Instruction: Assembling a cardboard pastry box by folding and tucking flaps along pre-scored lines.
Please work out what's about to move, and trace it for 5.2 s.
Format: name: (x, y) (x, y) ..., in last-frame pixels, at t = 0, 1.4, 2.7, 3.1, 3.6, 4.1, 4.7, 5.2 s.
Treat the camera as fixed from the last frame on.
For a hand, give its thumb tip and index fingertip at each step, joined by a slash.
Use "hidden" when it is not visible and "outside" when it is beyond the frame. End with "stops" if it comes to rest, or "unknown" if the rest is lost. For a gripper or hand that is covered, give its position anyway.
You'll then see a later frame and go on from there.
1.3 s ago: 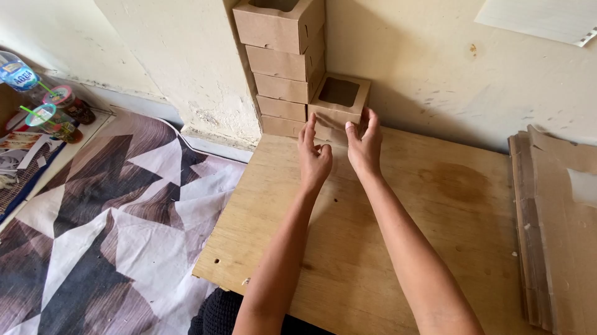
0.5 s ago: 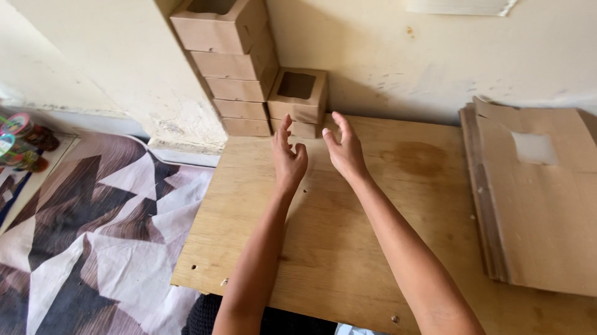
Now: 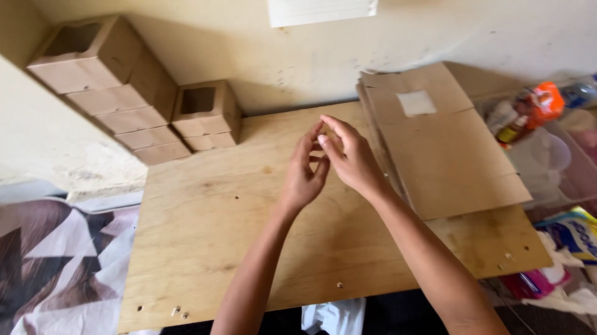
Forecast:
flat cardboard box blank with window: (442, 140) (450, 127) (400, 105) (365, 130) (335, 170) (335, 169) (336, 164) (338, 163)
left hand: (328, 158)/(322, 121) (436, 210)/(436, 199) (496, 225)/(518, 219) (381, 247)/(375, 211) (325, 252)/(342, 225) (328, 245)/(335, 234) (320, 229)/(324, 228) (317, 218)/(324, 202)
right hand: (323, 138)/(321, 115) (455, 215)/(449, 197) (496, 210)/(498, 198) (400, 220)/(419, 205) (347, 230)/(352, 221) (368, 270)/(367, 246) (359, 238)/(350, 227) (348, 225)/(346, 204)

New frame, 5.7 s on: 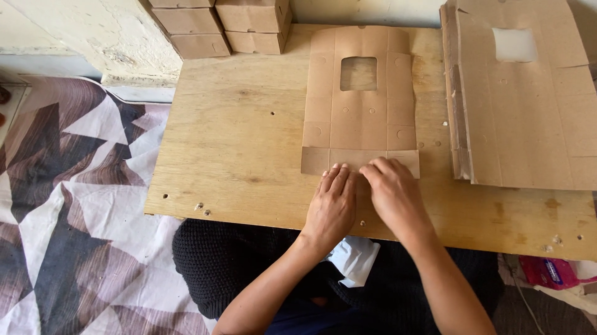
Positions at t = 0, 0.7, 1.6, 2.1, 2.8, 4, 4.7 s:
left hand: (353, 191)/(355, 175) (351, 192)/(352, 172) (354, 192)/(353, 171) (353, 194)/(350, 171) (342, 189)/(342, 169) (329, 187)/(326, 164) (342, 171)/(340, 156)
right hand: (373, 179)/(364, 173) (366, 190)/(371, 174) (359, 192)/(370, 174) (360, 193)/(370, 173) (383, 190)/(381, 172) (380, 194)/(382, 170) (371, 187)/(373, 164)

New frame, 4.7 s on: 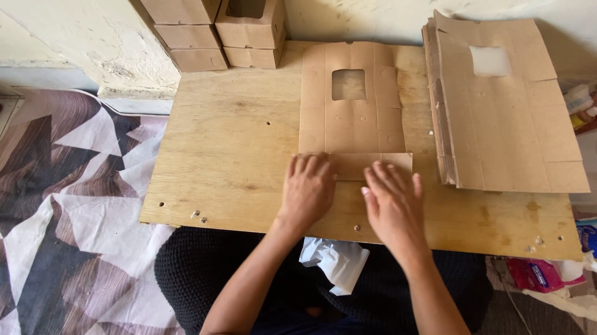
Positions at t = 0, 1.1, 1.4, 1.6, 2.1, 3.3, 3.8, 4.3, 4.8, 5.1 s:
flat cardboard box blank with window: (351, 115) (351, 115) (349, 127) (350, 134) (352, 146) (363, 132) (356, 130) stops
left hand: (336, 178)/(334, 164) (325, 176)/(318, 153) (317, 191)/(319, 193) (314, 198)/(316, 198) (320, 196)/(335, 179) (317, 160)/(304, 171) (319, 158)/(309, 117) (350, 187)/(348, 173) (347, 187)/(349, 176) (341, 186)/(345, 178)
right hand: (364, 192)/(366, 171) (381, 185)/(393, 142) (399, 199)/(403, 166) (389, 199)/(388, 172) (397, 193)/(388, 186) (389, 169)/(400, 158) (381, 157)/(412, 135) (379, 161)/(393, 139) (356, 190)/(356, 173) (366, 188)/(364, 173)

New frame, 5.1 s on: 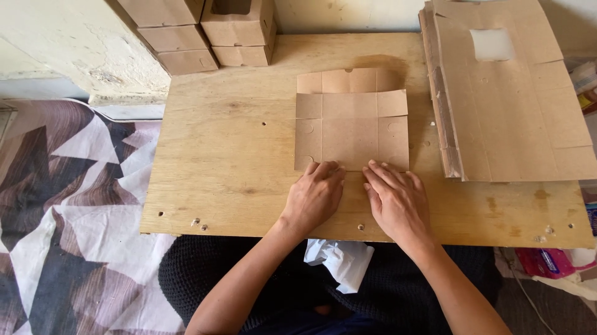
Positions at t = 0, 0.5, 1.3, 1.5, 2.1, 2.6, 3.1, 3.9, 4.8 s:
left hand: (341, 184)/(344, 176) (336, 183)/(341, 176) (334, 183)/(339, 170) (334, 183)/(341, 172) (342, 184)/(347, 172) (336, 183)/(341, 175) (333, 182)/(341, 171) (336, 181)/(342, 171) (320, 167)/(319, 150)
right hand: (366, 186)/(364, 170) (366, 186)/(361, 172) (365, 184)/(364, 167) (365, 180)/(367, 168) (356, 186)/(357, 167) (376, 184)/(374, 167) (354, 188)/(351, 168) (375, 183)/(372, 165) (395, 170)/(414, 141)

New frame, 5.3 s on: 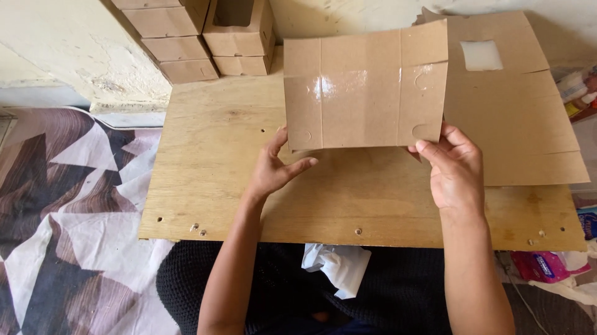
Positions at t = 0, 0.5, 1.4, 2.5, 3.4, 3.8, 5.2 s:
flat cardboard box blank with window: (364, 90) (359, 96) (356, 133) (348, 129) (352, 126) (345, 126) (353, 123)
left hand: (318, 163)/(307, 131) (315, 127)/(317, 128) (319, 175)/(320, 172) (322, 172)/(328, 160) (325, 159)/(321, 153) (326, 168)/(318, 131) (354, 189)/(359, 174)
right hand: (415, 144)/(426, 120) (392, 143)/(400, 123) (388, 181)/(392, 166) (371, 155)/(381, 162) (372, 153)/(389, 166) (374, 156)/(394, 166) (359, 188)/(359, 171)

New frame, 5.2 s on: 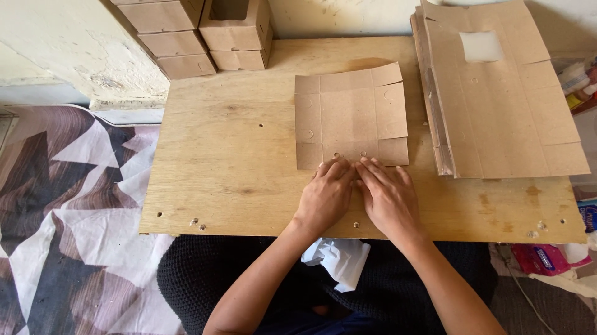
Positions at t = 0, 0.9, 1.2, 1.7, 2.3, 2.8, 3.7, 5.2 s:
left hand: (351, 184)/(356, 168) (346, 185)/(347, 165) (340, 184)/(347, 167) (342, 183)/(346, 170) (350, 182)/(351, 167) (334, 180)/(342, 169) (343, 182)/(345, 167) (330, 170)/(327, 145)
right hand: (356, 182)/(357, 165) (376, 177)/(376, 164) (356, 184)/(353, 167) (351, 181)/(352, 167) (350, 179)/(352, 164) (373, 180)/(373, 164) (363, 177)/(368, 163) (324, 206)/(326, 185)

